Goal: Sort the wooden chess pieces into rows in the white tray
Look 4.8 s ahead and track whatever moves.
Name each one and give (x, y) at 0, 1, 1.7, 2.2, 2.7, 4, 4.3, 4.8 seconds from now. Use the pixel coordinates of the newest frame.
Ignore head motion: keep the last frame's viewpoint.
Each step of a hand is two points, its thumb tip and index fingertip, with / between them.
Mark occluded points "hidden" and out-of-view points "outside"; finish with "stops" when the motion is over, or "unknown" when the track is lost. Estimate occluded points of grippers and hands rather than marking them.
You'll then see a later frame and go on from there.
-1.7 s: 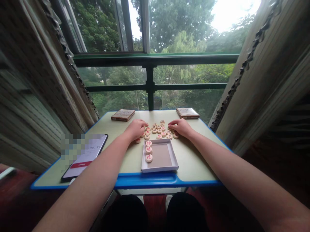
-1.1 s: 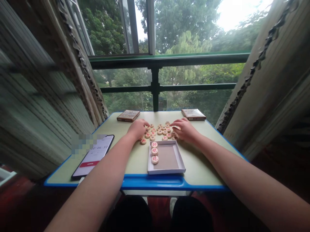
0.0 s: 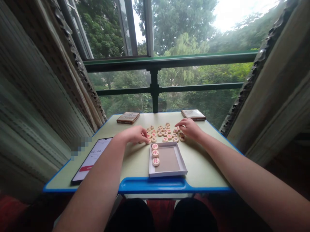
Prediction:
round wooden chess piece with red character: hidden hidden hidden hidden hidden (160, 130) (163, 133) (157, 162)
left hand: (151, 143)/(147, 142) (142, 141)/(145, 138) (146, 134)/(148, 131) (154, 129)/(155, 129) (158, 135)/(158, 135) (164, 130)/(162, 129) (164, 132)/(163, 130) (158, 124)/(155, 125)
right hand: (181, 125)/(175, 127) (180, 127)/(176, 128) (178, 127)/(176, 126) (176, 128)/(173, 126) (178, 129)/(175, 128) (165, 136)/(161, 131) (166, 135)/(163, 134) (161, 164)/(159, 164)

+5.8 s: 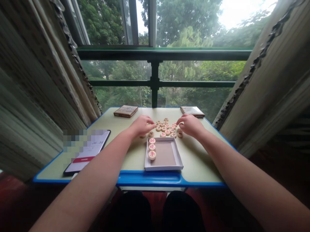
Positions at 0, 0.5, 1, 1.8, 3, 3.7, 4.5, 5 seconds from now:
round wooden chess piece with red character: hidden hidden hidden (182, 128) (164, 163) (155, 164) (152, 164) (151, 164)
left hand: (156, 126)/(155, 127) (151, 123)/(151, 124) (149, 125)/(150, 126) (145, 125)/(150, 126) (154, 122)/(154, 125) stops
right hand: (180, 124)/(176, 125) (182, 124)/(177, 124) (178, 126)/(175, 126) (183, 126)/(180, 125) (167, 162)/(164, 160) (161, 164)/(160, 164) (156, 162)/(157, 165) (154, 160)/(157, 162)

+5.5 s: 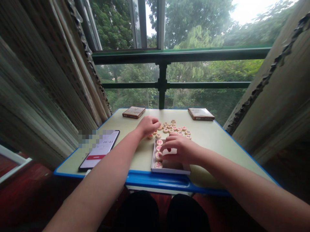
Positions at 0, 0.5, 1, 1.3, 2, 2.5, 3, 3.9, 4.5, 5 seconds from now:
round wooden chess piece with red character: hidden hidden hidden hidden hidden hidden hidden hidden (161, 125) (167, 127)
left hand: (159, 124)/(158, 128) (160, 128)/(160, 127) (158, 128)/(159, 129) (159, 128)/(159, 128) (162, 130)/(160, 130) (160, 129)/(159, 129) (156, 125)/(158, 125) (161, 129)/(159, 129) (166, 125)/(164, 121) (170, 127)/(170, 125)
right hand: (161, 155)/(162, 154) (181, 125)/(180, 126) (180, 129)/(180, 128) (184, 129)/(181, 128) (182, 130)/(180, 127) (181, 129)/(180, 127) (181, 129)/(180, 127) (181, 128)/(179, 126) (176, 129)/(173, 122) (168, 131)/(167, 129)

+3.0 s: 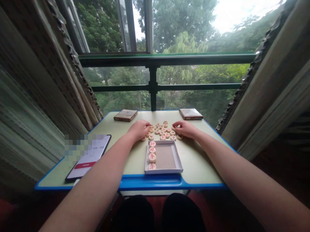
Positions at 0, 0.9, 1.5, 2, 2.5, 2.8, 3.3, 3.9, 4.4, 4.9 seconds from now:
round wooden chess piece with red character: hidden hidden (153, 127) (159, 128) (152, 163) (155, 163) (151, 164) stops
left hand: (149, 127)/(151, 127) (153, 131)/(152, 131) (158, 126)/(156, 123) (161, 128)/(162, 126) (155, 137)/(153, 137) (154, 137)/(150, 139) (154, 142)/(150, 142) (155, 141)/(150, 141) (151, 128)/(149, 130) (146, 120)/(144, 122)
right hand: (173, 129)/(172, 128) (173, 128)/(171, 127) (168, 130)/(164, 123) (160, 132)/(159, 130) (152, 169)/(152, 163) (157, 168)/(157, 163) (152, 172)/(152, 165) (153, 169)/(151, 164) (153, 168)/(151, 164) (155, 165)/(151, 163)

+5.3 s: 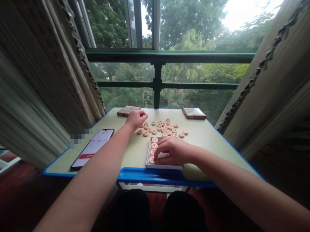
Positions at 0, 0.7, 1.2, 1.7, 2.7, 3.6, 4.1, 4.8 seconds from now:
round wooden chess piece with red character: hidden (175, 131) (174, 129) (163, 145) stops
left hand: (148, 115)/(146, 118) (152, 122)/(150, 124) stops
right hand: (157, 162)/(155, 161) (176, 125)/(176, 124) (173, 126)/(173, 125) (163, 148)/(162, 144) (163, 145)/(163, 145) (163, 145)/(162, 144) (163, 145)/(162, 144) (171, 129)/(168, 130)

